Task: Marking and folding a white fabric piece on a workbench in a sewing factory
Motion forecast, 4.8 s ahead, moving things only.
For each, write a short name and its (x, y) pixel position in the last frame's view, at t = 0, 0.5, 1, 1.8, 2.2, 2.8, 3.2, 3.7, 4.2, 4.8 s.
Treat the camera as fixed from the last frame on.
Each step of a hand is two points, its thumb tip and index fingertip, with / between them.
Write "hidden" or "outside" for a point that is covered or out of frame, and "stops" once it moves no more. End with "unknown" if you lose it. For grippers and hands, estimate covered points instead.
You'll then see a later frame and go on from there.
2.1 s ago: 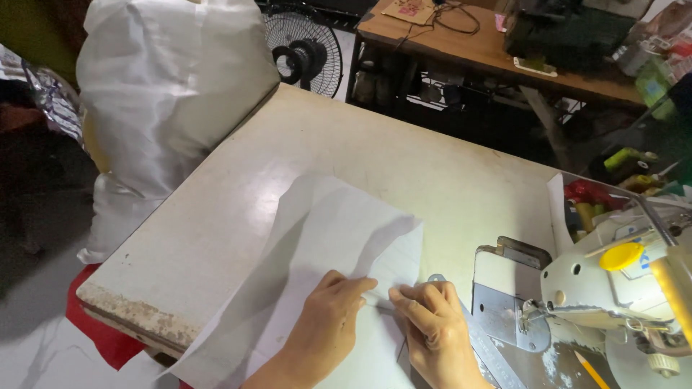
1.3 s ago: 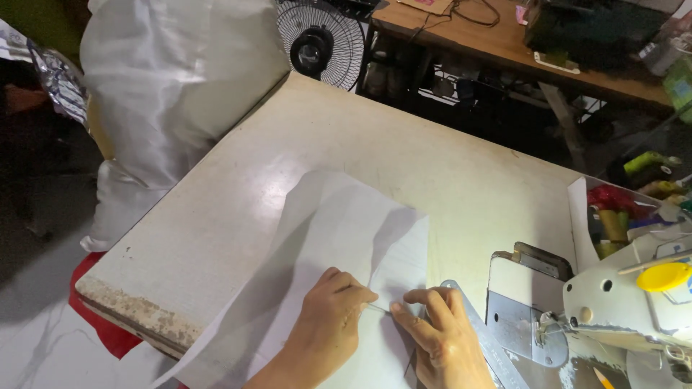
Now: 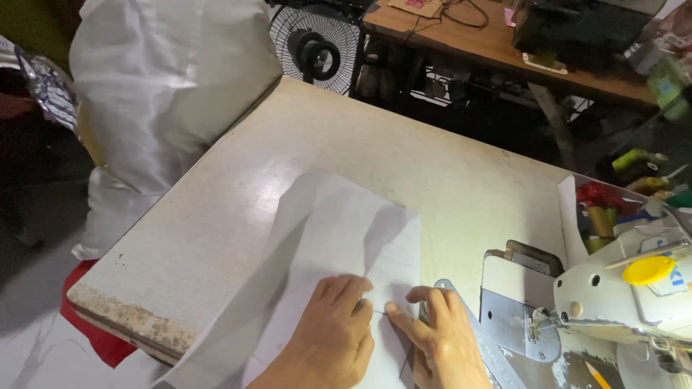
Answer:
white fabric piece: (303, 276) (304, 278) (305, 279) (289, 296) (289, 296) (292, 288) (302, 284) (296, 289) (297, 288) (296, 295)
steel ruler: (489, 351) (489, 351) (489, 351) (503, 365) (493, 378) (508, 375) (431, 370) (433, 371) (383, 346) outside
left hand: (361, 328)/(361, 322) (355, 330)/(360, 329) (368, 327)/(363, 330) (357, 366)/(342, 360) (358, 364)/(344, 352) (354, 353)/(370, 311) (356, 331)/(364, 326) (351, 339)/(361, 337) (355, 354)/(369, 312) (352, 352)/(366, 313)
right hand: (423, 328)/(388, 305) (428, 334)/(403, 313) (438, 335)/(403, 316) (455, 331)/(467, 315) (454, 341)/(439, 304) (415, 356)/(373, 316) outside/(410, 348) (419, 371)/(399, 334) (392, 366)/(385, 321) (388, 365)/(376, 325)

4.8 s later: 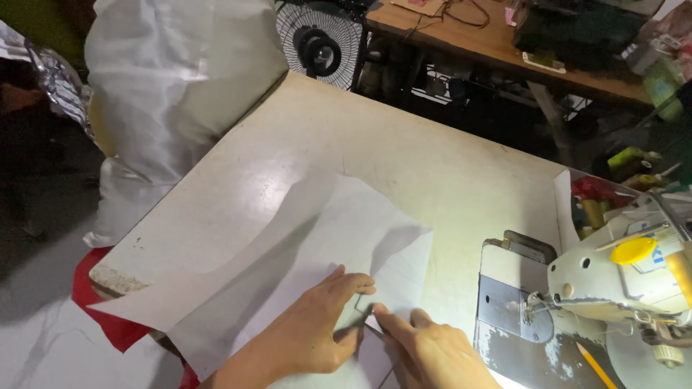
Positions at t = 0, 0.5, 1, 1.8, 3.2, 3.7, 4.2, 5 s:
white fabric piece: (305, 276) (307, 275) (297, 276) (293, 275) (297, 275) (297, 271) (290, 270) (296, 271)
steel ruler: (492, 376) (496, 339) (507, 346) stops
left hand: (358, 329)/(371, 292) (347, 332)/(367, 326) (358, 323)/(366, 305) (353, 312)/(367, 307) (357, 310)/(370, 309) (359, 312)/(369, 302) (362, 314)/(363, 300) (363, 314)/(366, 269)
right hand: (391, 344)/(379, 307) (482, 338)/(476, 299) (400, 315)/(422, 257) (398, 309)/(404, 262) (407, 339)/(393, 325) (419, 307)/(408, 285) (386, 313)/(393, 286) (381, 300)/(381, 300)

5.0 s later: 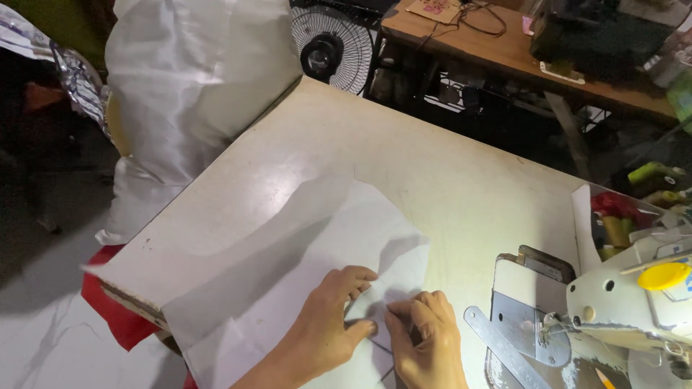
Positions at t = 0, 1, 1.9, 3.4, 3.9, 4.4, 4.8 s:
white fabric piece: (303, 281) (300, 282) (294, 280) (324, 274) (327, 273) (323, 272) (322, 271)
left hand: (370, 328)/(375, 282) (379, 328)/(372, 302) (379, 329)/(374, 300) (399, 347)/(394, 320) (397, 349)/(403, 311) (398, 349)/(395, 318) (398, 348)/(395, 319)
right hand: (389, 315)/(389, 315) (451, 336)/(455, 320) (482, 348)/(487, 349) (415, 345)/(407, 330) (414, 336)/(411, 333) (412, 344)/(406, 333) (412, 332)/(406, 333)

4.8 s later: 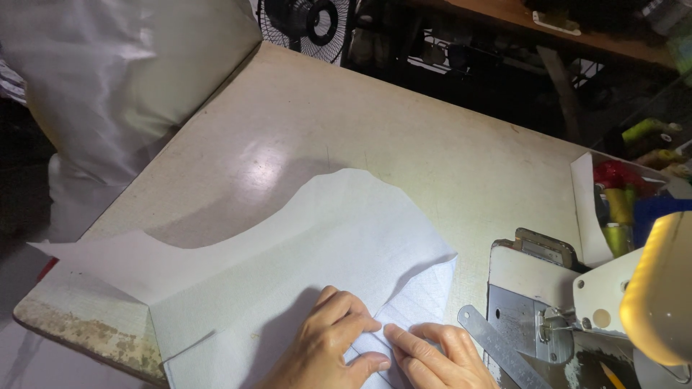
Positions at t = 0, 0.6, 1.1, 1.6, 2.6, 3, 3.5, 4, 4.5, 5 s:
white fabric piece: (294, 281) (295, 281) (293, 282) (293, 291) (296, 286) (296, 291) (296, 295) (299, 288) (305, 306) (301, 301)
steel ruler: (508, 357) (508, 357) (508, 357) (508, 357) (495, 340) (519, 361) outside outside outside (392, 358)
left hand: (386, 362)/(381, 330) (384, 362)/(377, 337) (379, 336)/(366, 364) (376, 347)/(374, 359) (386, 351)/(396, 350) (373, 354)/(387, 354) (372, 365)/(397, 309) (375, 366)/(396, 335) (387, 382)/(398, 352) (382, 375)/(405, 330)
right hand: (400, 347)/(394, 347) (399, 352)/(407, 364) (403, 361)/(410, 367) (454, 384)/(432, 345) (478, 354)/(477, 313) (504, 355)/(513, 363) (417, 367)/(401, 328) outside/(417, 338) outside/(462, 361) (409, 371)/(405, 330)

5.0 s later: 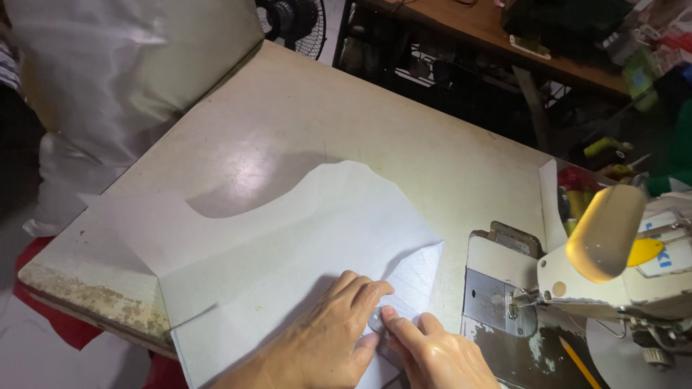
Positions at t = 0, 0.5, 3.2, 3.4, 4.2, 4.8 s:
white fabric piece: (297, 270) (297, 282) hidden (344, 238) (335, 264) (333, 263)

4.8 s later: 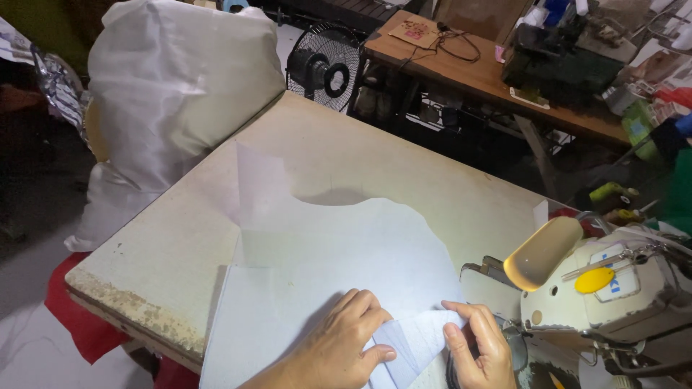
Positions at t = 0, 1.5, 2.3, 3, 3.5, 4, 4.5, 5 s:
left hand: (392, 357)/(389, 325) (389, 348)/(376, 332) (373, 341)/(359, 337) (376, 346)/(363, 341) (377, 346)/(370, 337) (382, 347)/(384, 323) (378, 348)/(370, 353) (370, 356)/(391, 339)
right hand: (451, 327)/(443, 307) (444, 363)/(445, 358) (442, 369)/(426, 352) (435, 375)/(416, 367) (415, 385)/(414, 376) outside/(408, 375) (408, 388)/(407, 379) (397, 373)/(406, 381)

